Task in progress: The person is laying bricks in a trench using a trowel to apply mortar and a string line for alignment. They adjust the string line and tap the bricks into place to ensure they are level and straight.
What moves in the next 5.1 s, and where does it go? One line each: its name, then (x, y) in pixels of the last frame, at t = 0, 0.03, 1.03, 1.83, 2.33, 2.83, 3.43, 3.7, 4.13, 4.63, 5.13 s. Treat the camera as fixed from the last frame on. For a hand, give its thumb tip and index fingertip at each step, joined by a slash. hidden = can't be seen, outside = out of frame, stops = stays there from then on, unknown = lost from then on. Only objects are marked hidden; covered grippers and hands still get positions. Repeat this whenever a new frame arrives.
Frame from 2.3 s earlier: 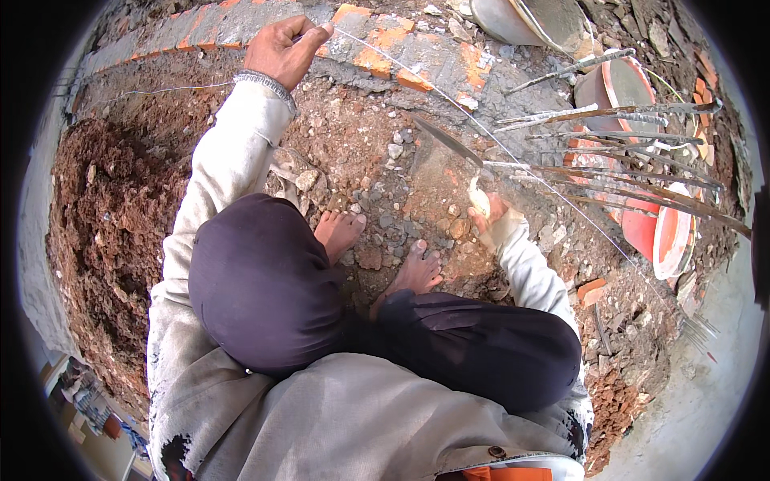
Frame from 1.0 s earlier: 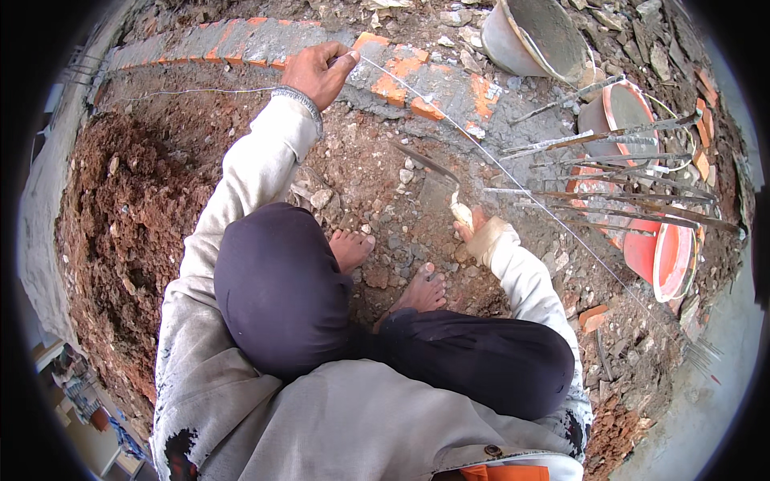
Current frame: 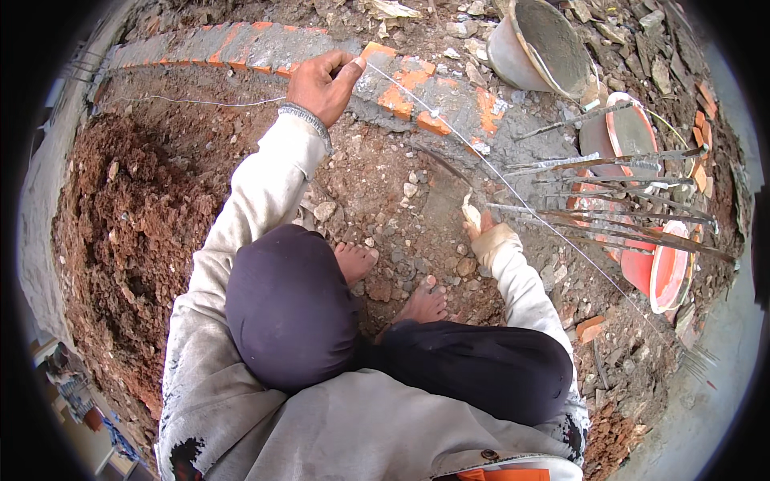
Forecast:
steel trowel with pale handle: (452, 171) (451, 161) (470, 166) (430, 151) (434, 99) (433, 128) (451, 105) (403, 95) (436, 111) (409, 132) (433, 205)
white string line: (443, 120) (439, 114) (456, 122) (497, 75) (375, 21) (388, 41) (371, 40) (361, 62) (372, 39) (356, 58) (367, 13)
left hand: (362, 59)/(351, 63) (360, 60)/(349, 64) (370, 66)/(357, 70) outside (146, 65)/(160, 44) (196, 42)/(218, 16) (204, 48)/(221, 35) (196, 63)/(220, 39) (206, 52)/(227, 35) (235, 51)/(254, 33) (355, 90)/(350, 94)
right hand: (469, 214)/(483, 207) (466, 215)/(480, 207) (477, 218)/(491, 208) (451, 201)/(459, 176) (432, 163)/(443, 148) (456, 164)/(466, 149) (436, 163)/(448, 149) (435, 162)/(448, 151) (444, 170)/(454, 155) (433, 189)/(445, 171) (459, 263)/(472, 247)

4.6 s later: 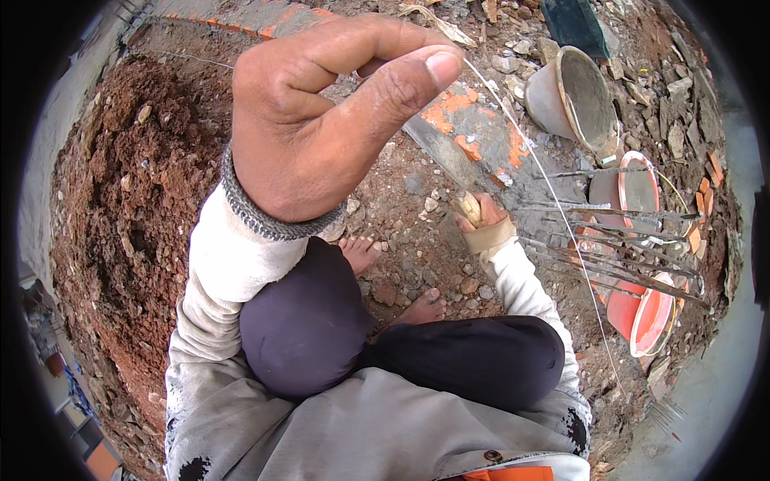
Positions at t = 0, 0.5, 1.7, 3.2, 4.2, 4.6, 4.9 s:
steel trowel with pale handle: (448, 162) (449, 234) (530, 329) (475, 274) (493, 197) (500, 205) (472, 201)
white string line: (511, 120) (460, 131) (412, 163) stops
left hand: (435, 67)/(432, 53) (427, 116)/(419, 118) outside outside outside outside outside
right hand: (458, 220)/(471, 205) (463, 292)/(477, 279) (511, 254)/(502, 271) (452, 178)/(455, 189) (453, 176)/(445, 187) (445, 179)/(439, 190) (439, 187)/(430, 204)

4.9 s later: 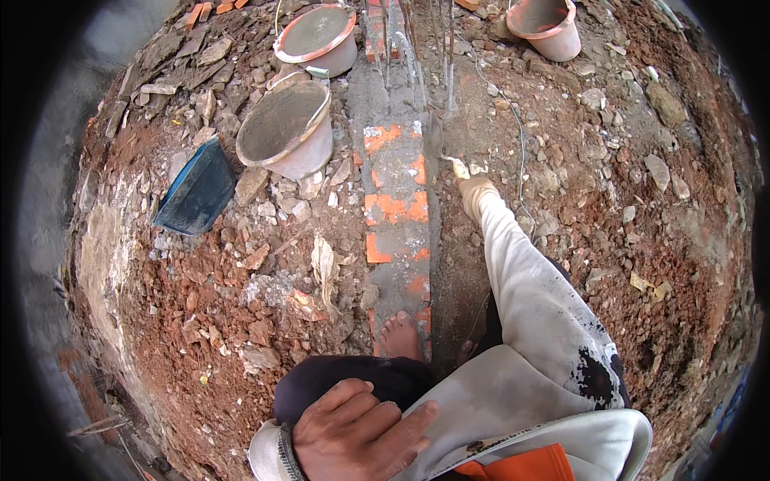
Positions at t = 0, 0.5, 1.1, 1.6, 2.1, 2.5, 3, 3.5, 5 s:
steel trowel with pale handle: (438, 144) (444, 99) (450, 111) (431, 157) (473, 96) (479, 86) (525, 143) (429, 158) (428, 131)
left hand: (424, 447)/(430, 411) (396, 454)/(410, 415) (418, 443)/(420, 406) (415, 442)/(424, 403) (423, 450)/(426, 413) (422, 446)/(425, 409) (411, 438)/(416, 401) (409, 423)/(419, 386) (391, 442)/(397, 402)
right hand: (450, 174)/(463, 172) (451, 160)/(454, 163) (453, 169)/(462, 164) (450, 192)/(456, 190) (456, 178)/(462, 173) (456, 174)/(460, 170) (456, 188)/(463, 188) (452, 205)/(459, 197) (451, 172)/(458, 179)

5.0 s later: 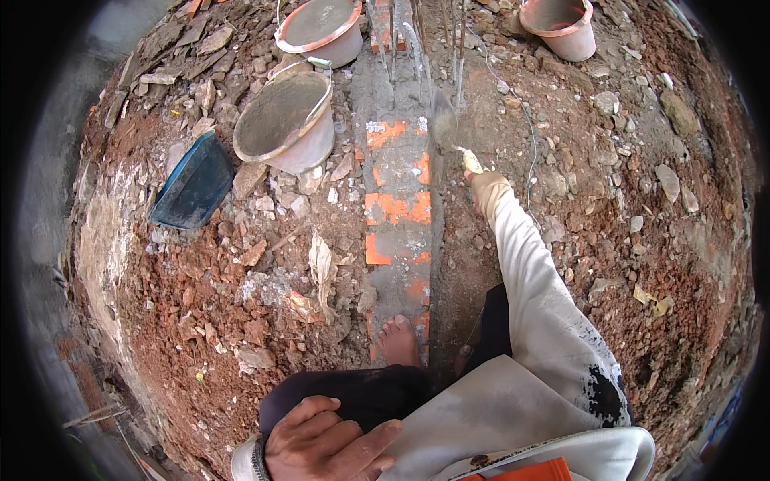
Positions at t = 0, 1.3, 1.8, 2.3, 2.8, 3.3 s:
steel trowel with pale handle: (446, 127) (464, 108) (448, 148) (459, 113) (441, 144) (485, 156)
left hand: (386, 459)/(395, 423) (403, 458)/(408, 421) (407, 459)/(411, 423) (417, 467)/(425, 434) (409, 468)/(416, 435) (396, 471)/(404, 440)
right hand: (467, 173)/(474, 180) (460, 169)/(473, 170) (469, 205)/(472, 199) (475, 158)/(475, 160) (465, 156)/(469, 157) (472, 199)/(488, 198)

